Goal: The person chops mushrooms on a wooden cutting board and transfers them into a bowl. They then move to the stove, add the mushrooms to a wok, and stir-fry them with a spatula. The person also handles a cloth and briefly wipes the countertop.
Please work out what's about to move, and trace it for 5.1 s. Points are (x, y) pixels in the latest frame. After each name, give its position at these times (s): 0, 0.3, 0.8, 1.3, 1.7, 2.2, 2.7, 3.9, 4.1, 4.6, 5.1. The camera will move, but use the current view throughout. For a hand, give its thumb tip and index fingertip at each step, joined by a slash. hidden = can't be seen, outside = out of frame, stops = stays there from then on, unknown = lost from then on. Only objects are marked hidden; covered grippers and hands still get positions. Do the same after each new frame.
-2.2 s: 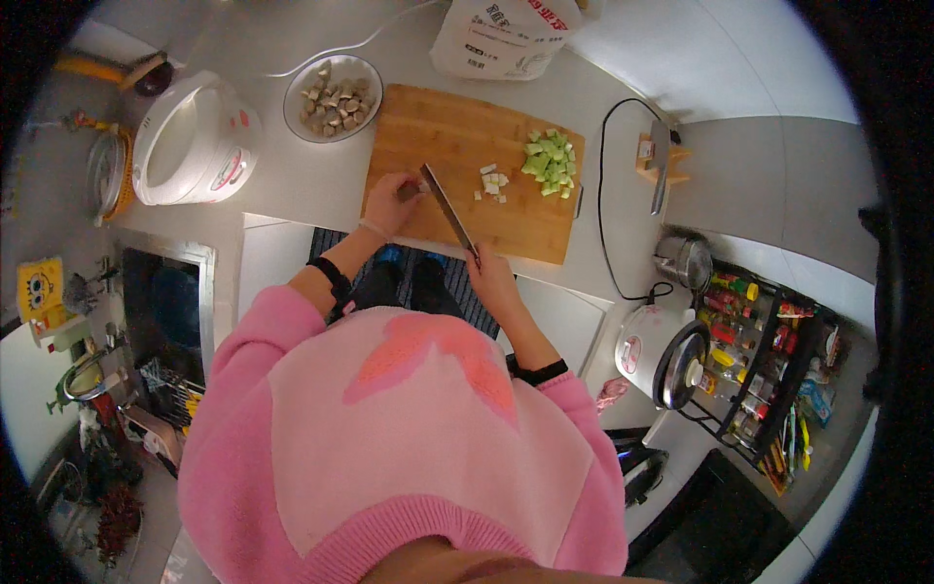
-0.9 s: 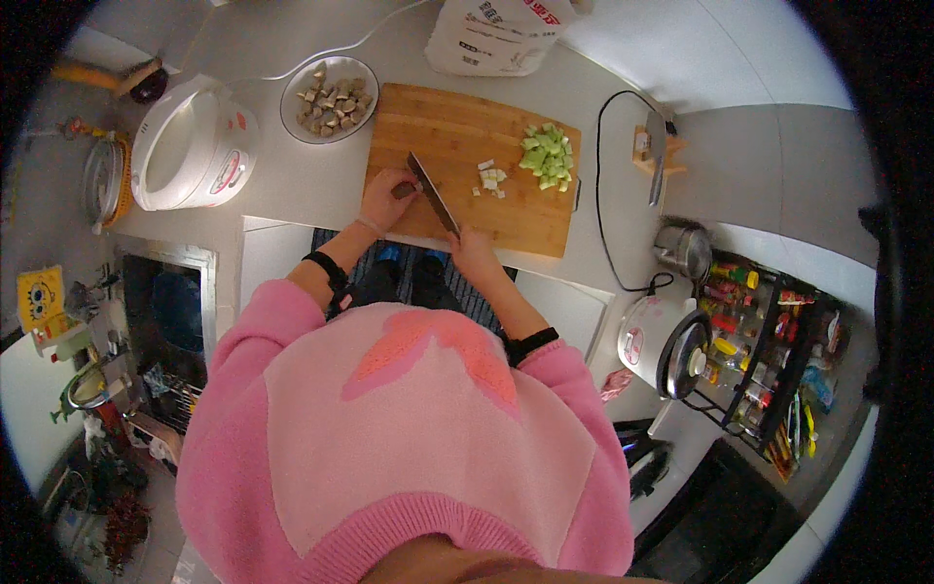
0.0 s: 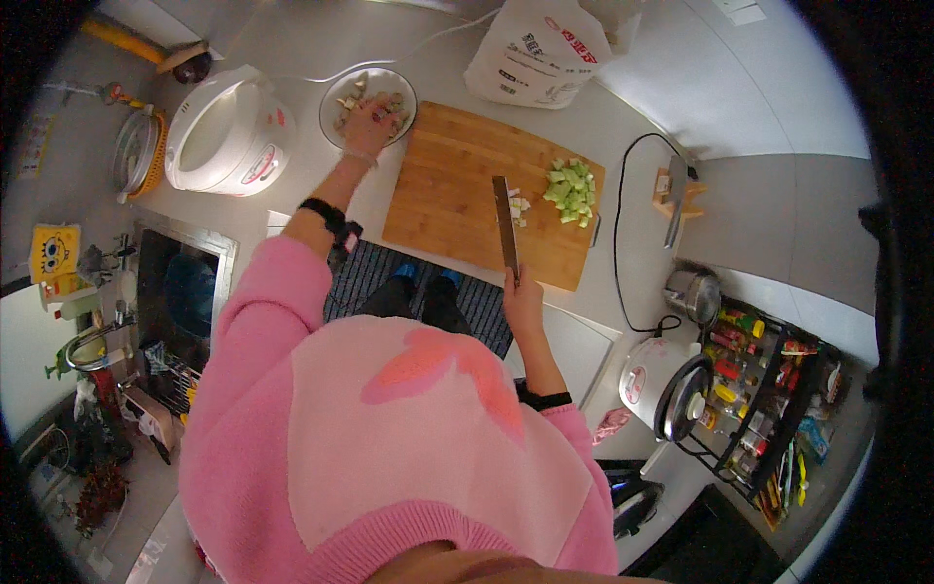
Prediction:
kitchen cleaver: (506, 229) (499, 227) (495, 226) (504, 223) (494, 207) (473, 225) (471, 222) (453, 214) (468, 221) (490, 215) (480, 218)
mushroom piece: hidden hidden hidden hidden (430, 167) (440, 203) (442, 203) (434, 203) (429, 197) (400, 144) hidden
left hand: (396, 120)/(391, 103) (374, 114)/(369, 99) (389, 107)/(375, 93) (390, 102)/(377, 94) (433, 176)/(428, 163) (442, 211)/(431, 203) (443, 210)/(435, 205) (432, 207)/(426, 200) (428, 204)/(424, 193) (409, 154)/(399, 145) (352, 119)/(349, 103)
right hand: (508, 271)/(513, 270) (504, 271)/(511, 266) (504, 272)/(509, 272) (516, 264)/(521, 264) (510, 250)/(514, 244) (495, 261)/(500, 257) (494, 261)/(500, 258) (479, 251)/(484, 250) (489, 259)/(494, 253) (501, 255)/(505, 252) (487, 257)/(495, 260)

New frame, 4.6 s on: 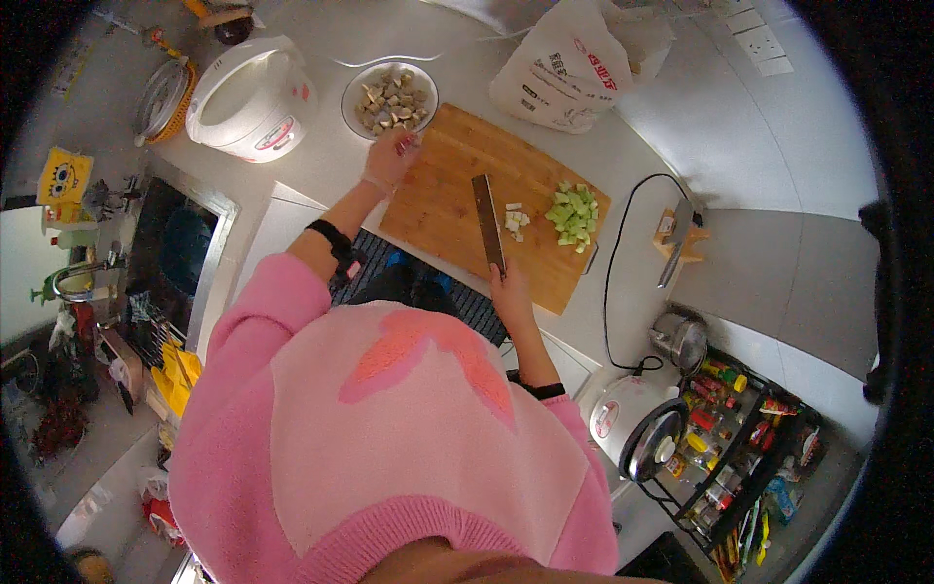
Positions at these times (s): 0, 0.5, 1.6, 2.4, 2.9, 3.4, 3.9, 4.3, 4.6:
kitchen cleaver: (489, 225) (478, 226) (471, 209) (455, 219) (451, 209) (463, 200) (481, 206) stops
mushroom piece: hidden hidden (416, 95) (434, 192) (434, 193) (438, 186) (419, 192) (421, 196) hidden
left hand: (420, 151)/(413, 141) (374, 110)/(374, 93) (419, 106)/(416, 93) (428, 200)/(432, 183) (427, 200)/(431, 185) (431, 197)/(432, 185) (436, 150)/(434, 142) (421, 209)/(429, 198) (434, 126)/(433, 111)
right hand: (493, 265)/(497, 264) (479, 265)/(486, 269) (472, 254)/(478, 251) (462, 260)/(471, 261) (456, 255)/(463, 256) (463, 248)/(472, 245) (478, 250)/(485, 247) (477, 244)/(484, 243) (480, 243)/(487, 244)

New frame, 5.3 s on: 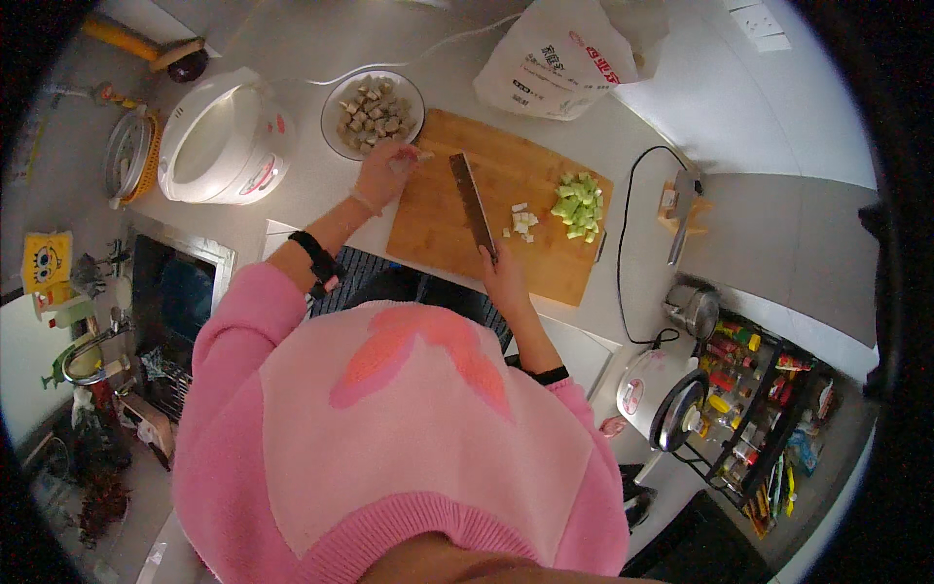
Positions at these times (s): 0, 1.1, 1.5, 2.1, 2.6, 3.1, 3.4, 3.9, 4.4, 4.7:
kitchen cleaver: (474, 206) (448, 204) (469, 207) (485, 212) (479, 209) (481, 205) (474, 215) (468, 226) (464, 220) (456, 211)
mushroom piece: (425, 156) (429, 190) (435, 185) hidden hidden hidden hidden hidden hidden hidden
mushroom piece: hidden hidden hidden hidden hidden (432, 168) (446, 195) stops
left hand: (419, 162)/(414, 151) (422, 197)/(423, 190) (432, 200)/(434, 183) (365, 107)/(360, 94) (344, 112)/(344, 96) (433, 175)/(432, 159) (443, 203)/(440, 188) stops
right hand: (483, 251)/(488, 245) (462, 246)/(471, 244) (478, 251)/(484, 248) (492, 253)/(498, 252) (490, 254)/(496, 253) (488, 250)/(494, 247) (484, 259)/(491, 256) (483, 269)/(488, 265) (478, 264)/(486, 263) (473, 261)/(477, 254)

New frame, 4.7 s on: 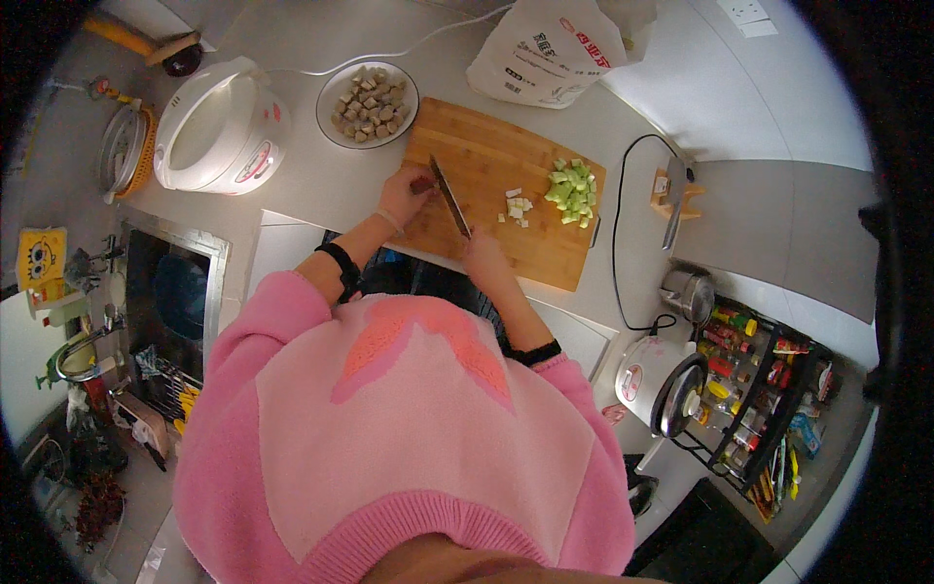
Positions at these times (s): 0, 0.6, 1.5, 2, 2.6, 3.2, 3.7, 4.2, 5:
kitchen cleaver: (451, 199) (474, 195) (481, 200) (482, 202) (477, 201) (462, 208) (457, 214) (450, 196) (484, 202)
mushroom piece: hidden hidden hidden hidden (352, 88) (436, 182) (434, 185) (431, 185) hidden
left hand: (435, 191)/(429, 179) (439, 190)/(440, 175) (367, 105)/(362, 91) (363, 101)/(361, 82) (361, 97)/(352, 77) (433, 187)/(426, 178) (431, 190)/(427, 181) (430, 190)/(427, 182) (391, 121)/(384, 110)
right hand: (469, 247)/(473, 241) (480, 242)/(487, 235) (488, 244)/(495, 244) (489, 246)/(492, 245) (483, 242)/(490, 243) (476, 252)/(482, 249) (471, 256)/(477, 254) (461, 236)/(467, 237) (488, 245)/(493, 243)

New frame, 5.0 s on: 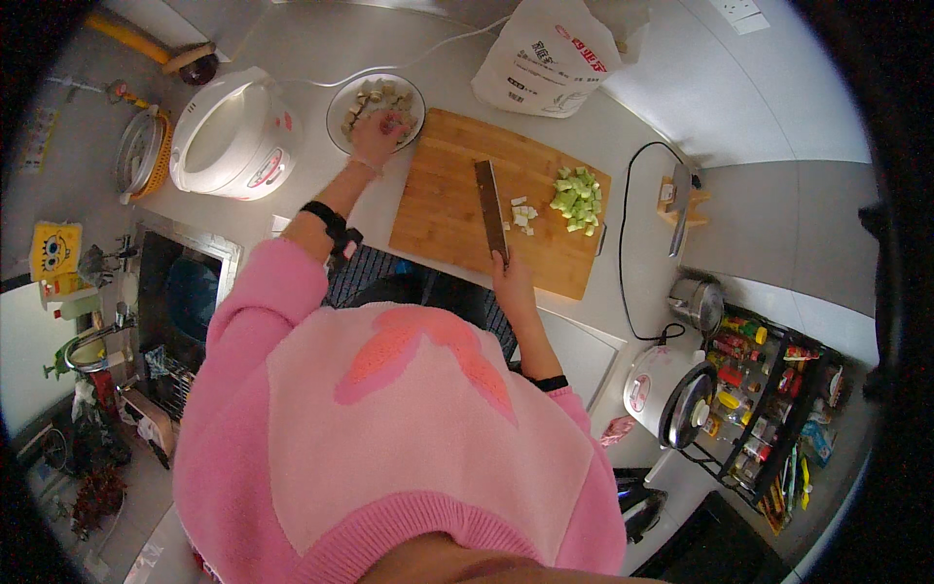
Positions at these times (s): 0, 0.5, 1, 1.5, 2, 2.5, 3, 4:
kitchen cleaver: (492, 212) (486, 217) (486, 209) (468, 214) (465, 217) (466, 217) (461, 209) (475, 201)
mushroom piece: hidden hidden (399, 133) (446, 194) (444, 195) (443, 194) (442, 194) (446, 187)
left hand: (403, 131)/(397, 121) (364, 131)/(358, 112) (406, 133)/(402, 121) (441, 203)/(439, 189) (441, 203)/(437, 192) (441, 202)/(438, 191) (439, 205)/(438, 192) (440, 202)/(440, 182)
right hand: (495, 254)/(500, 253) (492, 258)/(498, 259) (492, 252)/(497, 251) (479, 257)/(487, 256) (476, 260)/(485, 260) (476, 260)/(483, 259) (471, 250)/(478, 251) (480, 245)/(487, 238)

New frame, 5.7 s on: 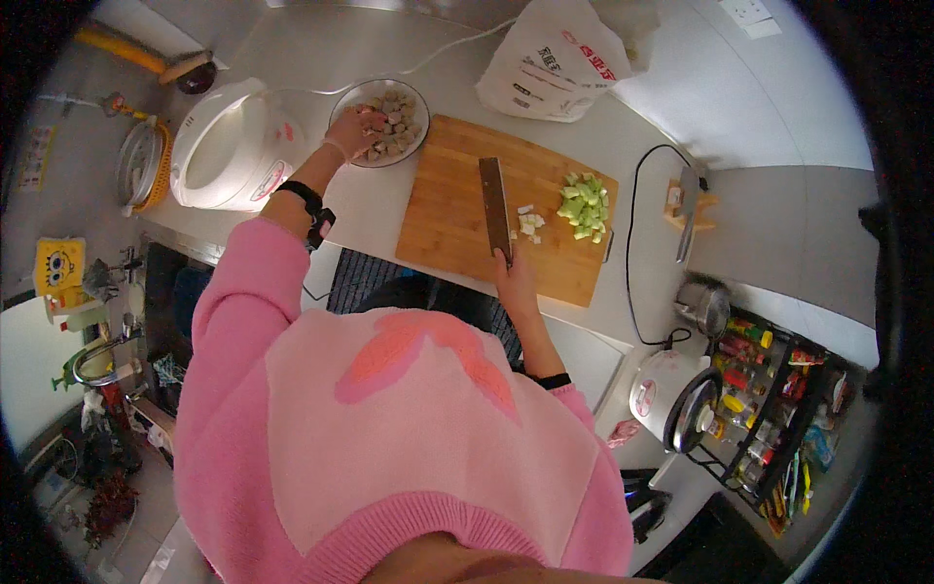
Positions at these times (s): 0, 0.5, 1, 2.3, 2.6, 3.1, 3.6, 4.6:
kitchen cleaver: (496, 210) (489, 207) (486, 210) (460, 223) (461, 224) (461, 227) (451, 213) (488, 209)
mushroom piece: hidden hidden (425, 172) (435, 195) (436, 196) (436, 196) (435, 197) hidden
left hand: (379, 137)/(382, 120) (380, 135)/(380, 123) (427, 184)/(429, 168) (436, 202)/(431, 191) (434, 202)/(431, 192) (434, 202)/(431, 192) (435, 205)/(431, 194) (379, 123)/(377, 106)
right hand: (497, 252)/(503, 251) (493, 249)/(498, 247) (490, 253)/(497, 249) (476, 266)/(483, 265) (476, 267)/(483, 266) (475, 269)/(483, 267) (465, 253)/(473, 253) (493, 253)/(500, 253)

